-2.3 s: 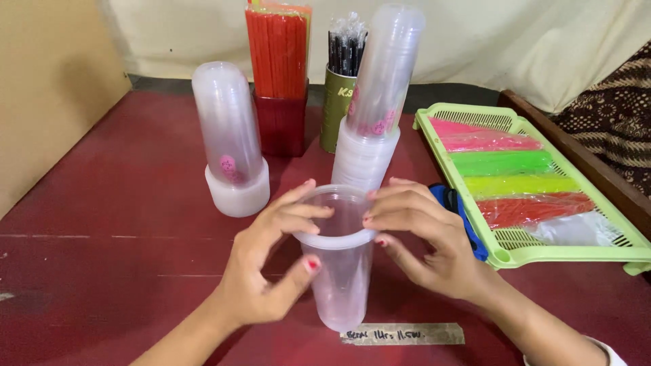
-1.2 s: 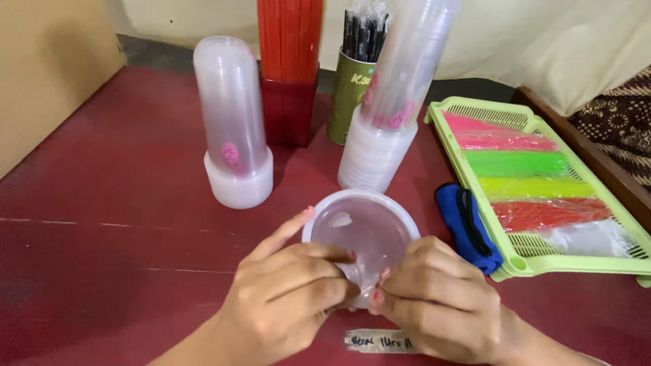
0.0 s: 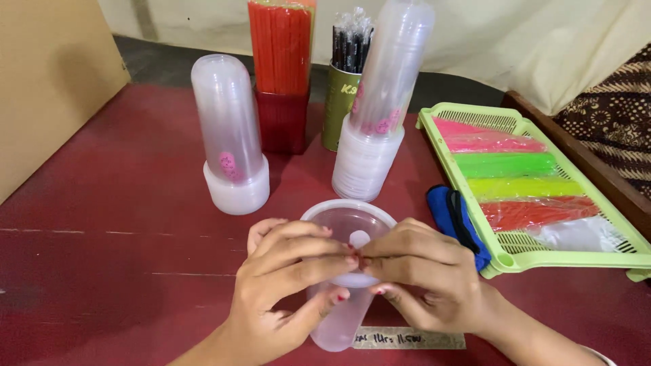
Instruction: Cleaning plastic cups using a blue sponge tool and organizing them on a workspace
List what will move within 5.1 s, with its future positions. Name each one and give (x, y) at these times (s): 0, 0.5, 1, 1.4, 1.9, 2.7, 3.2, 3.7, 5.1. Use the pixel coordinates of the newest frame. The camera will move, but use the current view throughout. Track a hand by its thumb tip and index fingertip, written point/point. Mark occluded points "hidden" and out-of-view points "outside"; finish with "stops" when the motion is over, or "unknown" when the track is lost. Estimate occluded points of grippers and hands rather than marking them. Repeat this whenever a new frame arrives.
clear plastic cup with lid: (344, 277) (333, 276) (342, 187) (316, 182) (298, 182) (300, 164) (296, 154) stops
left hand: (349, 287)/(353, 265) (324, 246)/(330, 194) (313, 263)/(307, 170) (315, 242)/(286, 171) (296, 231)/(268, 172) (295, 255)/(302, 224) (306, 257)/(302, 228) (309, 259)/(305, 228) (373, 201)/(352, 149)
right hand: (377, 288)/(364, 270) (360, 220)/(358, 212) (358, 210)/(343, 209) (350, 210)/(340, 208) (335, 253)/(317, 235) (317, 263)/(312, 227) (319, 258)/(312, 223) (319, 259)/(310, 225) (420, 127)/(437, 113)

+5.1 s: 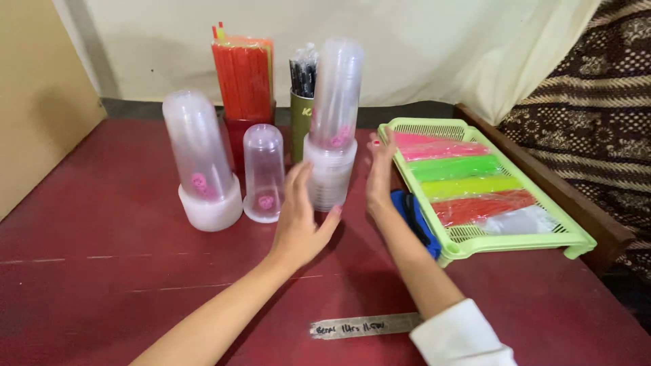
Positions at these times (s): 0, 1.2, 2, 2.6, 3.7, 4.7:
clear plastic cup with pink sticker: hidden (336, 102) (339, 88) (341, 87) (387, 33) (439, 30)
tall stack of clear plastic cups: (336, 95) (336, 95) (336, 95) (336, 95) (356, 105) (356, 110)
left hand: (336, 207)/(312, 163) (334, 166)/(309, 133) (336, 167)/(308, 131) (340, 164)/(300, 118) (341, 131)/(327, 57) (359, 162)/(334, 112)
right hand: (373, 142)/(388, 129) (343, 158)/(349, 132) (340, 148)/(366, 111) (358, 116)/(368, 109) (346, 114)/(403, 68) (379, 98)/(418, 76)

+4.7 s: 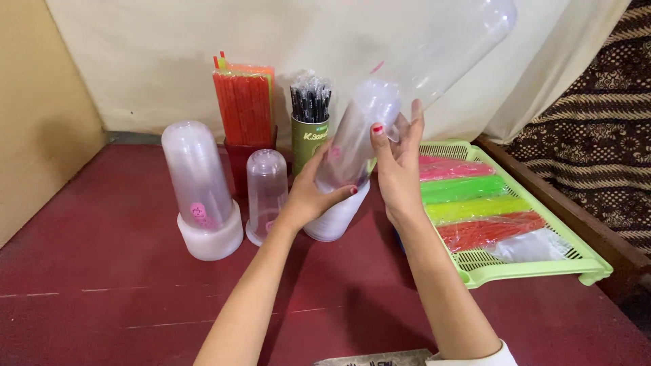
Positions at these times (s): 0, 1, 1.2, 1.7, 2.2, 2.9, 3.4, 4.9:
clear plastic cup with pink sticker: (437, 59) (504, 62) (504, 90) (328, 228) (312, 263) (336, 264) (332, 264) (321, 262)
blue and black rolled sponge cloth: (413, 252) (413, 252) (413, 252) (413, 252) (407, 237) (347, 267) (373, 229) (355, 234)
tall stack of clear plastic cups: (356, 137) (332, 126) stops
left hand: (360, 190)/(334, 138) (339, 173)/(306, 136) (322, 210)/(299, 146) (251, 233)/(283, 212) (270, 252)/(257, 233) (339, 330)/(292, 286) (334, 320)/(291, 277) (322, 315)/(289, 258)
right hand: (379, 127)/(418, 103) (404, 111)/(463, 87) (379, 141)/(485, 73) (319, 294)/(329, 222) (419, 244)/(416, 247) (379, 299)/(372, 263) (392, 246)/(389, 222) (378, 253)/(375, 227)

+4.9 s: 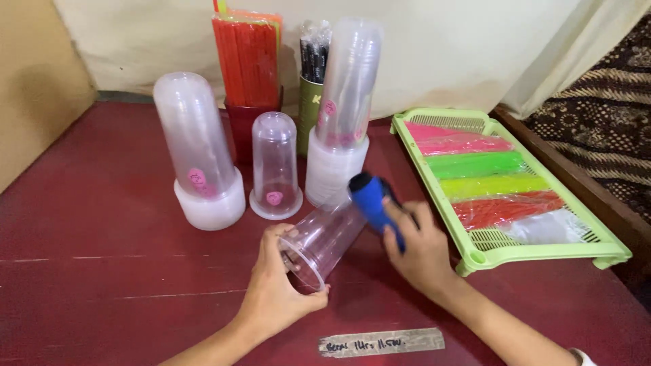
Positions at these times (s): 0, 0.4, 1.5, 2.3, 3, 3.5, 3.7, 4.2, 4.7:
clear plastic cup with pink sticker: (329, 236) (328, 241) (349, 249) stops
blue and black rolled sponge cloth: (378, 208) (359, 245) (419, 213) (408, 215) stops
left hand: (328, 290)/(294, 230) (336, 299)/(295, 233) (326, 306)/(310, 236) (334, 306)/(312, 237) (336, 302)/(312, 228) stops
right hand: (389, 228)/(387, 200) (371, 263)/(366, 233) (430, 211)/(429, 194) (413, 211)/(404, 202) (413, 210)/(402, 207) (413, 210)/(402, 207) (413, 211)/(401, 208) (414, 210)/(404, 201) (413, 212)/(403, 208)

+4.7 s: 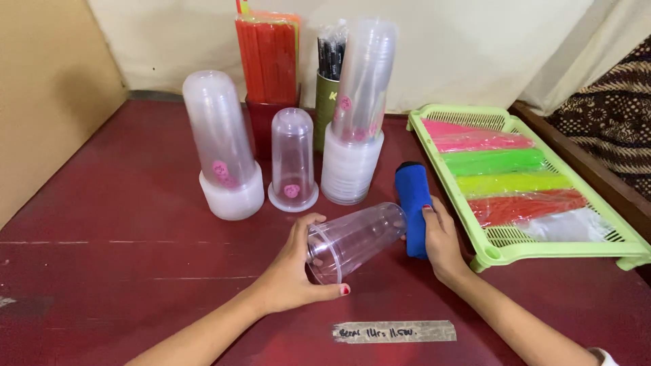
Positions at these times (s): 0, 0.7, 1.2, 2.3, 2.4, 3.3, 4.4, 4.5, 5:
clear plastic cup with pink sticker: (355, 239) (352, 240) (353, 238) (356, 235) (356, 229) (339, 220) (336, 224) (336, 224) (336, 216)
blue and black rolled sponge cloth: (414, 209) (410, 208) (410, 207) (427, 207) (429, 206) (406, 203) (386, 199) (383, 203) (367, 216)
left hand: (346, 291)/(325, 221) (331, 267)/(320, 226) (332, 267)/(318, 218) (342, 296)/(296, 192) (341, 296)/(304, 198) (313, 259)/(302, 197) (331, 270)/(309, 212) (339, 270)/(311, 212) (335, 267)/(305, 211)
right hand: (425, 207)/(415, 203) (421, 206)/(413, 197) (422, 204)/(407, 195) (435, 226)/(443, 194) (436, 225)/(446, 192) (416, 220)/(420, 185) (393, 212)/(395, 184) (387, 217)/(391, 186) (374, 237)/(366, 213)

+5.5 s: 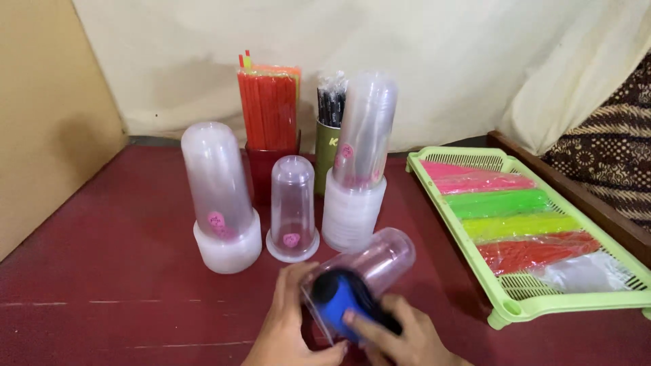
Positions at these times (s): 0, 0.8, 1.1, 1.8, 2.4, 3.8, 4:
clear plastic cup with pink sticker: (361, 274) (339, 289) (350, 275) (336, 277) (347, 258) (353, 262) (343, 267)
blue and black rolled sponge cloth: (348, 305) (383, 271) (348, 316) (396, 267) (346, 306) (344, 312) (362, 286)
left hand: (343, 346)/(317, 266) (347, 354)/(309, 273) (342, 347)/(309, 277) (331, 328)/(298, 273) (307, 294)/(302, 273) (327, 336)/(307, 274) (329, 331)/(302, 270)
right hand: (372, 341)/(352, 317) (389, 295)/(386, 256) (366, 351)/(354, 324) (400, 276)/(406, 239) (364, 337)/(351, 312) (364, 340)/(351, 315) (380, 309)/(374, 278)

